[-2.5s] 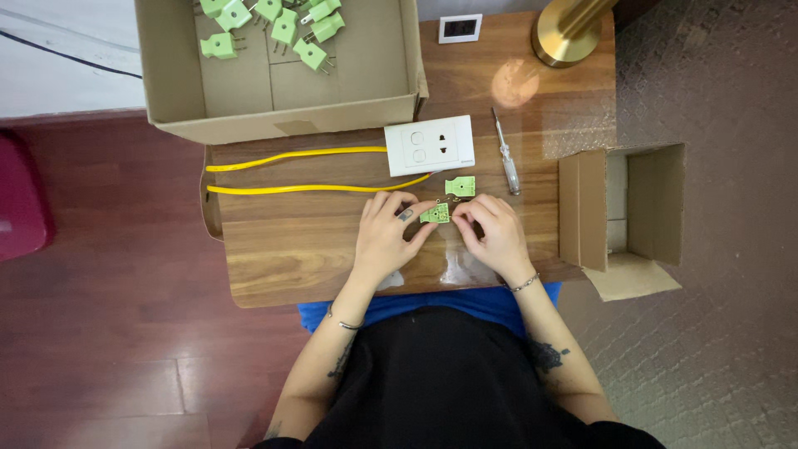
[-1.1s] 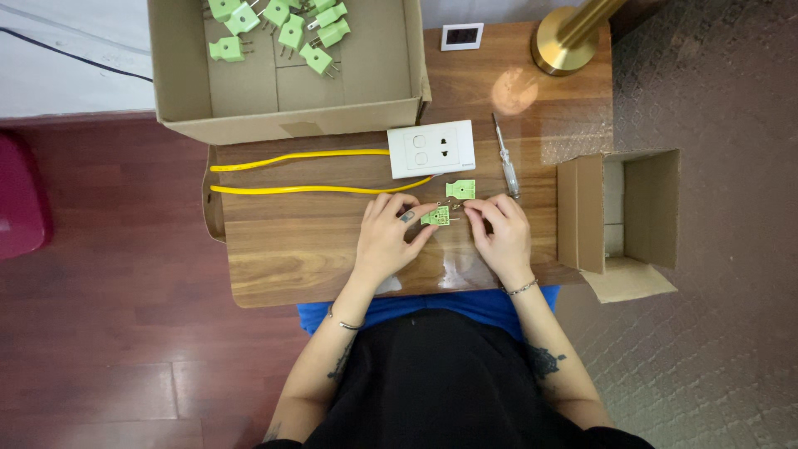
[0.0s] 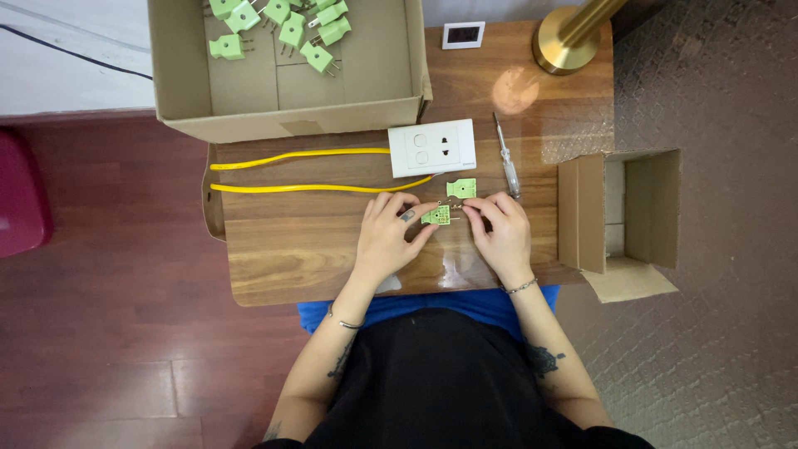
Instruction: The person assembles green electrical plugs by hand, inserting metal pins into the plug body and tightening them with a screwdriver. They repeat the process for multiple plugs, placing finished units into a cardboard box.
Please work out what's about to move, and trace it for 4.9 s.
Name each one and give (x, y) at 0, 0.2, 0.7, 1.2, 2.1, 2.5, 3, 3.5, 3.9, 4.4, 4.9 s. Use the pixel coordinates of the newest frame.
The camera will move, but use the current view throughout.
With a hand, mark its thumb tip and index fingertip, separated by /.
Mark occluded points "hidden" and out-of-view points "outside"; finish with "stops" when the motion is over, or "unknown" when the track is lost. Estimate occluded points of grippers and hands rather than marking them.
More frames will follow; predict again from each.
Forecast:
green plug cover: (463, 188) (463, 188) (463, 188) (463, 188) (463, 188) (458, 190) (469, 188) (467, 191) (466, 190) (462, 200) (442, 215)
right hand: (467, 208)/(466, 205) (466, 209)/(466, 208) (457, 210)/(456, 210) (458, 210)/(455, 210) (469, 202)/(463, 197) (469, 199)/(463, 190) (480, 195)/(473, 187) (473, 202)/(474, 184) (468, 203)/(476, 182) (462, 212)/(468, 190) (446, 226)/(446, 204)

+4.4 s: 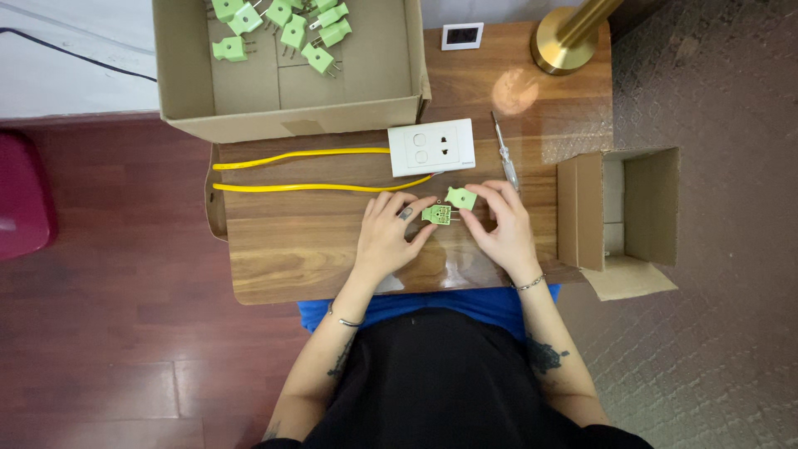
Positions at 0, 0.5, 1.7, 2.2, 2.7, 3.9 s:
green plug cover: (461, 198) (442, 213) stops
left hand: (431, 227)/(434, 201) (430, 229)/(433, 195) (433, 221)/(428, 213) (433, 226)/(431, 212) (439, 232)/(434, 209) (419, 213)/(422, 203)
right hand: (462, 211)/(467, 189) (445, 224)/(445, 202) (447, 221)/(446, 206) (447, 224)/(445, 210) stops

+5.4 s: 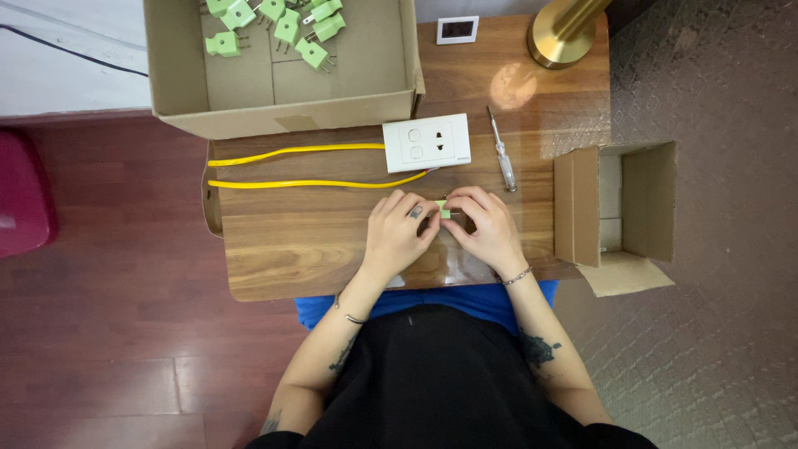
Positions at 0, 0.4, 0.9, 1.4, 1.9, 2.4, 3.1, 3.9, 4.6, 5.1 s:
green plug body: (443, 210) (443, 209) (440, 211) (439, 217) (432, 194) (428, 189) stops
clear-handled screwdriver: (501, 151) (501, 151) (501, 151) (501, 151) (501, 151) (501, 151) (501, 151) (501, 151) (503, 150) (509, 178)
left hand: (435, 214)/(436, 212) (435, 216)/(434, 209) (429, 222)/(435, 211) (425, 226)/(433, 216) (426, 207)/(428, 190) (425, 202)/(424, 186) (427, 203)/(426, 192) (430, 207)/(431, 196) (426, 202)/(425, 191) (426, 201)/(424, 190)
right hand: (443, 221)/(447, 208) (444, 220)/(445, 208) (442, 222)/(447, 203) (444, 226)/(448, 203) (461, 203)/(460, 181) (448, 196)/(444, 194) (449, 195)/(449, 195) (434, 198)/(443, 196) (502, 170)/(516, 166) (513, 191)/(524, 187)

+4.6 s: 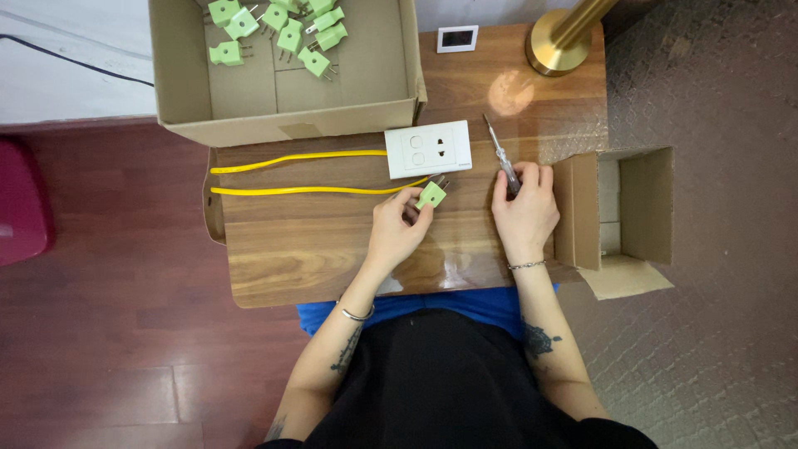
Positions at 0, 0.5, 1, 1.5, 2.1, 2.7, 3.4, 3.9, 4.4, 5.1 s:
clear-handled screwdriver: (503, 157) (509, 185) (478, 221) (469, 221) (469, 219) stops
right hand: (502, 176)/(516, 173) (513, 197)/(524, 194) (487, 234)/(489, 226) (478, 235)/(479, 226) (478, 223)/(481, 211) (480, 219)/(488, 208) (482, 219)/(484, 208) (481, 223)/(497, 206) (470, 221)/(490, 196) (476, 220)/(488, 215)

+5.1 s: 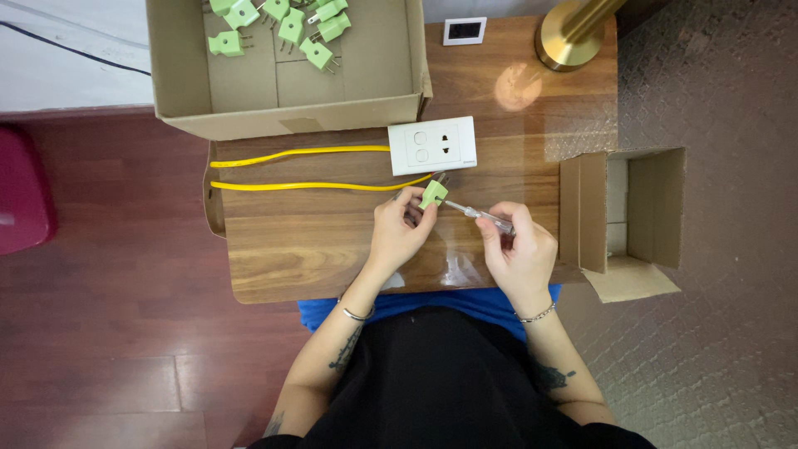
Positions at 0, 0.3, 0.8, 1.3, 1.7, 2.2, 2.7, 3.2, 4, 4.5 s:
right hand: (482, 220)/(493, 215) (486, 220)/(494, 213) (483, 220)/(490, 211) (480, 225)/(486, 222) (473, 222)/(487, 228) (481, 230)/(485, 222) (480, 233)/(482, 224) (477, 226)/(486, 224) (473, 219)/(488, 233) (497, 216)/(500, 220)

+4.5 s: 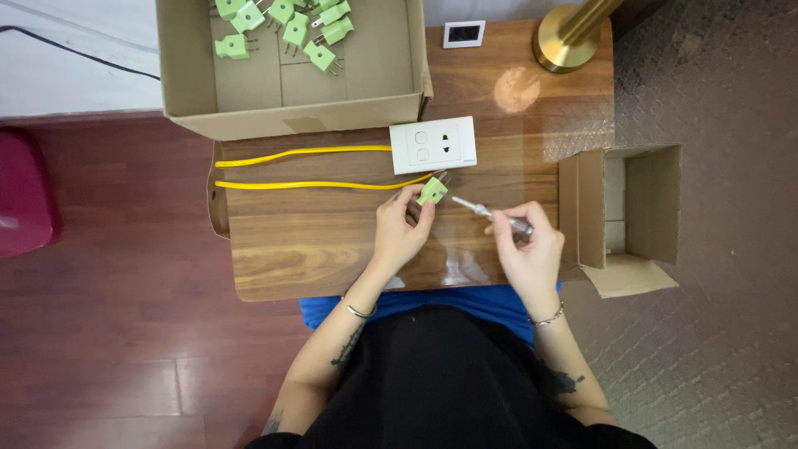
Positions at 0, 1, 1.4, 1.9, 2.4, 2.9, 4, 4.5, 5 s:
green plug body: (433, 191) (434, 197) (506, 210) hidden hidden hidden (625, 245) stops
clear-handled screwdriver: (490, 213) (493, 167) stops
green two-pin plug: (320, 56) (320, 56) (320, 56) (320, 56) (320, 56) (320, 56) (320, 56) (325, 69) (362, 73)
left hand: (428, 204)/(428, 193) (431, 210)/(430, 195) (506, 223)/(507, 203) (645, 232)/(643, 236) (624, 248)/(628, 253) (631, 245)/(633, 254) (303, 59)/(334, 51) (304, 65)/(325, 61) (365, 94)/(360, 57)
right hand: (496, 212)/(500, 217) (491, 182)/(504, 177) (492, 180)/(505, 175) (492, 183)/(505, 178) (493, 180)/(505, 176) (494, 180)/(505, 176) (494, 181)/(504, 181) stops

